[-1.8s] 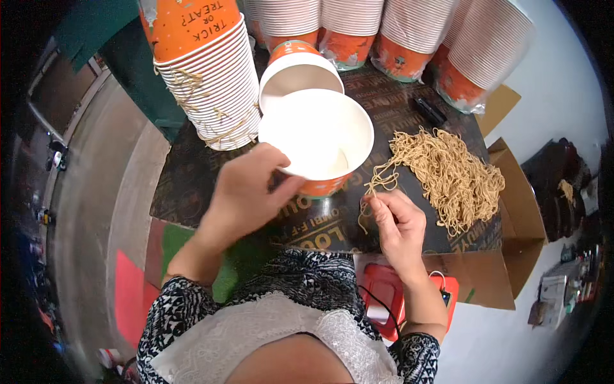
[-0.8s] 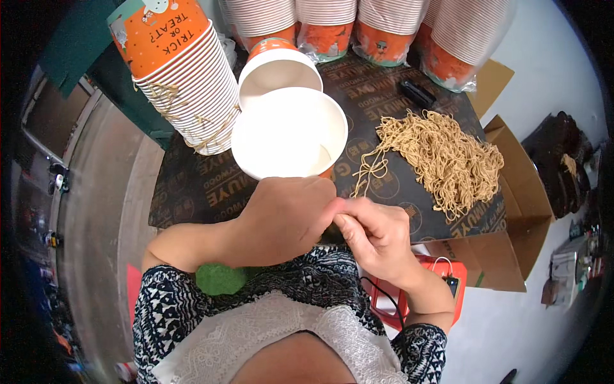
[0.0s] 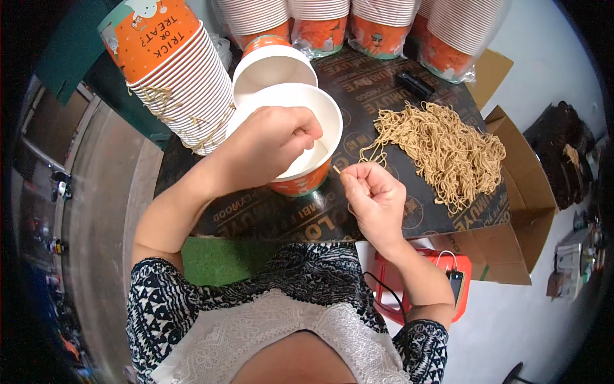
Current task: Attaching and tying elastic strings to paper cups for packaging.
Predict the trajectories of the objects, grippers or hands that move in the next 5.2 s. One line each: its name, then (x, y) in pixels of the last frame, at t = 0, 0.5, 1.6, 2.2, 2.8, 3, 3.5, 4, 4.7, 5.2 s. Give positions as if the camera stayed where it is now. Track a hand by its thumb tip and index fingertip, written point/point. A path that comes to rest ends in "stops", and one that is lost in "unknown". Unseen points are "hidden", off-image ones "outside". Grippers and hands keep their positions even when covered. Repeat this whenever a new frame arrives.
orange Halloween paper cup: (291, 137) (291, 137) (292, 146) (299, 145) (300, 144) (303, 146) (302, 149) (303, 150) (303, 143) (301, 140)
tan elastic string: (339, 172) (330, 168) (326, 182) (348, 175) (359, 162) (359, 162) (354, 176) (352, 179) (350, 171) (352, 166)
left hand: (310, 139)/(312, 136) (311, 157)/(319, 153) (334, 158)/(325, 167) (338, 184)/(339, 178) (346, 178)/(342, 175) (344, 179)/(342, 177) (346, 180)/(343, 175) (340, 184)/(339, 178) (339, 173)/(340, 171) (339, 171)/(337, 168)
right hand: (342, 177)/(341, 177) (337, 173)/(334, 178) (330, 200)/(326, 196) (356, 178)/(353, 173) (367, 177)/(365, 157) (355, 177)/(358, 167) (346, 192)/(351, 187) (345, 195)/(346, 189) (353, 172)/(354, 168) (355, 176)/(349, 160)

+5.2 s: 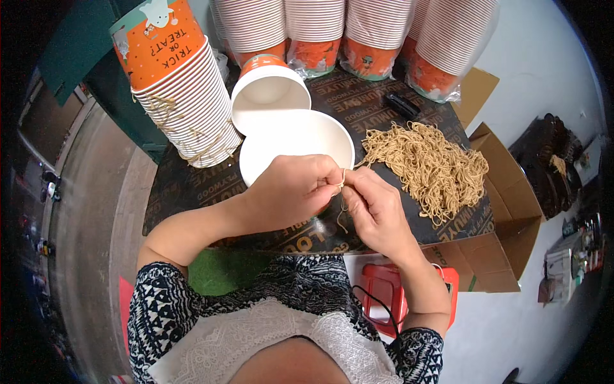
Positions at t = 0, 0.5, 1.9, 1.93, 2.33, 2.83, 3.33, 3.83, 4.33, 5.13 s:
orange Halloween paper cup: (297, 156) (299, 158) (298, 153) (298, 153) (300, 154) (304, 155) (304, 160) (301, 155) (280, 153) (261, 157)
tan elastic string: (342, 181) (340, 189) (336, 187) (336, 187) (333, 187) (331, 189) (343, 208) (338, 201) (354, 186) (358, 188)
left hand: (331, 186)/(329, 183) (328, 187)/(327, 185) (323, 190)/(327, 187) (324, 189)/(327, 186) (323, 181)/(326, 180) (319, 191)/(328, 189) (317, 188)/(316, 189) (306, 170)/(301, 174) (239, 186)/(237, 176) (253, 192)/(267, 182)
right hand: (345, 191)/(340, 176) (344, 197)/(345, 196) (335, 189)/(339, 185) (335, 189)/(339, 185) (333, 193)/(335, 189) (339, 189)/(332, 192) (348, 217)/(350, 206) (357, 222)/(355, 219) (379, 227)/(377, 223) (419, 210)/(407, 219)

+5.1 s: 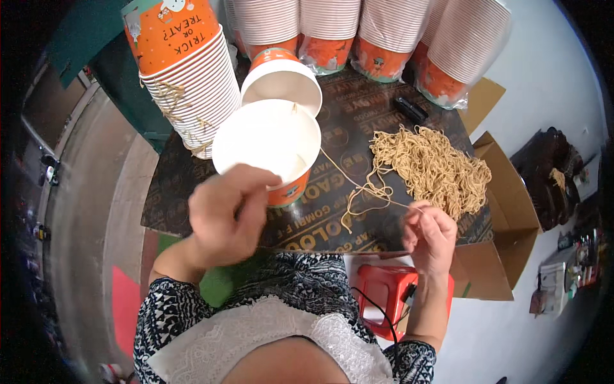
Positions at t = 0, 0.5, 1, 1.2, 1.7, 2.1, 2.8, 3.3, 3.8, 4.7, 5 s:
orange Halloween paper cup: (269, 150) (269, 150) (269, 150) (269, 150) (270, 151) (272, 148) (281, 146) (298, 150) stops
tan elastic string: (365, 188) (328, 182) (317, 196) (307, 203) (316, 200) (320, 194) (360, 162) (341, 187) (339, 188) stops
left hand: (260, 187)/(275, 178) (333, 236)/(330, 215) (316, 233)/(314, 231) (305, 242)/(301, 239) (217, 184)/(227, 158) (220, 177)/(246, 159) (255, 161)/(264, 154) (311, 190)/(324, 175) (309, 167)/(323, 156) (317, 179)/(322, 182) (316, 181)/(326, 182)
right hand: (424, 214)/(411, 222) (367, 199)/(348, 201) (349, 216)/(352, 204) (317, 244)/(314, 225) (325, 228)/(324, 227) (339, 218)/(338, 216) (389, 201)/(391, 201) (340, 206)/(344, 202) (338, 202)/(341, 199) stops

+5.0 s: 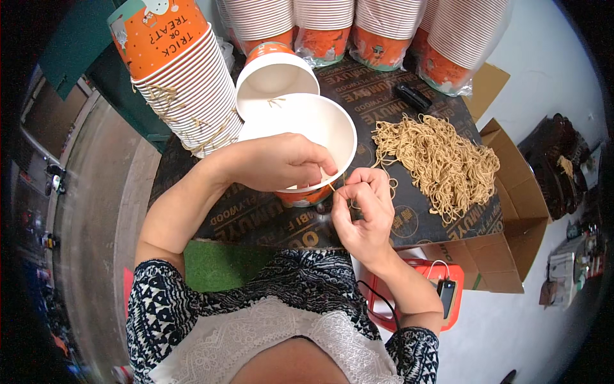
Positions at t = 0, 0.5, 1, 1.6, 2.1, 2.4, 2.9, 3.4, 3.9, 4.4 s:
orange Halloween paper cup: (299, 148) (300, 149) (300, 150) (297, 153) (303, 152) (303, 149) (302, 150) (301, 150) (301, 148) (309, 138)
tan elastic string: (339, 184) (333, 186) (368, 153) (350, 162) (341, 159) (313, 137) (336, 160) (339, 169) (337, 159) (333, 154)
left hand: (316, 175)/(328, 177) (323, 183)/(319, 185) (321, 177)/(314, 182) (320, 175)/(318, 184) (339, 185)/(339, 181) (335, 172)/(335, 173) (333, 177)/(332, 175) (334, 173)/(329, 169) (333, 178)/(327, 171) (325, 161)/(318, 161)
right hand: (338, 197)/(343, 196) (336, 192)/(342, 188) (377, 129)/(372, 125) (359, 151)/(348, 142) (343, 151)/(333, 138) (358, 146)/(349, 123) (348, 172)/(345, 158) (348, 176)/(353, 172) (349, 165)/(349, 161) (347, 165)/(341, 158)

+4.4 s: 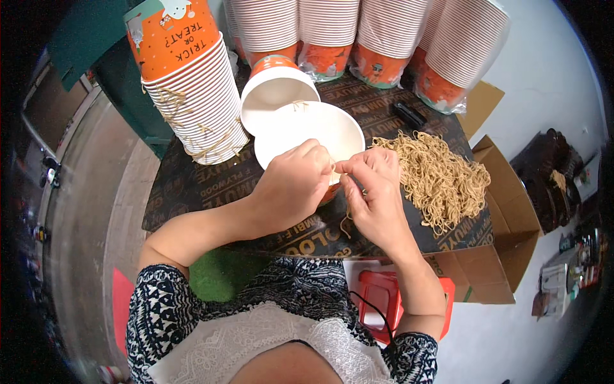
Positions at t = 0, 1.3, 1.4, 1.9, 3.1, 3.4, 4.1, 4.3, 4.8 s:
orange Halloween paper cup: (310, 151) (310, 150) (313, 153) (313, 153) (312, 155) (312, 155) (320, 158) (312, 161) (267, 167)
tan elastic string: (334, 167) (333, 172) (335, 172) (335, 172) (332, 169) (329, 164) (339, 161) (337, 158) (293, 149)
left hand: (325, 173)/(320, 173) (322, 165)/(316, 165) (324, 169)/(319, 168) (320, 182)/(317, 178) (326, 194)/(329, 185) (332, 200)/(332, 191) (307, 201)/(310, 198) (275, 172)/(272, 158) (225, 218)/(214, 171)
right hand: (346, 178)/(341, 171) (347, 185)/(351, 186) (340, 185)/(343, 186) (342, 182)/(344, 182) (344, 195)/(342, 192) (344, 193)/(344, 194) (365, 196)/(352, 173) (353, 200)/(347, 186) (307, 228)/(301, 218)

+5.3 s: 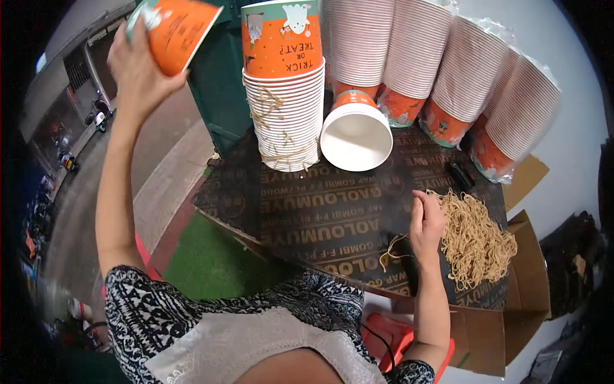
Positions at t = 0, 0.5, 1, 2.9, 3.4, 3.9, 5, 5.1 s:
orange Halloween paper cup: (175, 34) (292, 28) (288, 45) stops
orange Halloween paper cup: (356, 133) (356, 133) (363, 134) (366, 146) (372, 162) (363, 178) (374, 187) (379, 195)
left hand: (182, 62)/(148, 14) (294, 65)/outside (347, 129)/(351, 108) (354, 125)/(357, 120) (354, 128)/(373, 118) (338, 139)/(355, 135) (368, 180)/(383, 171) (350, 192)/(366, 187)
right hand: (418, 200)/(417, 194) (415, 209)/(412, 205) (411, 211)/(409, 208) unknown

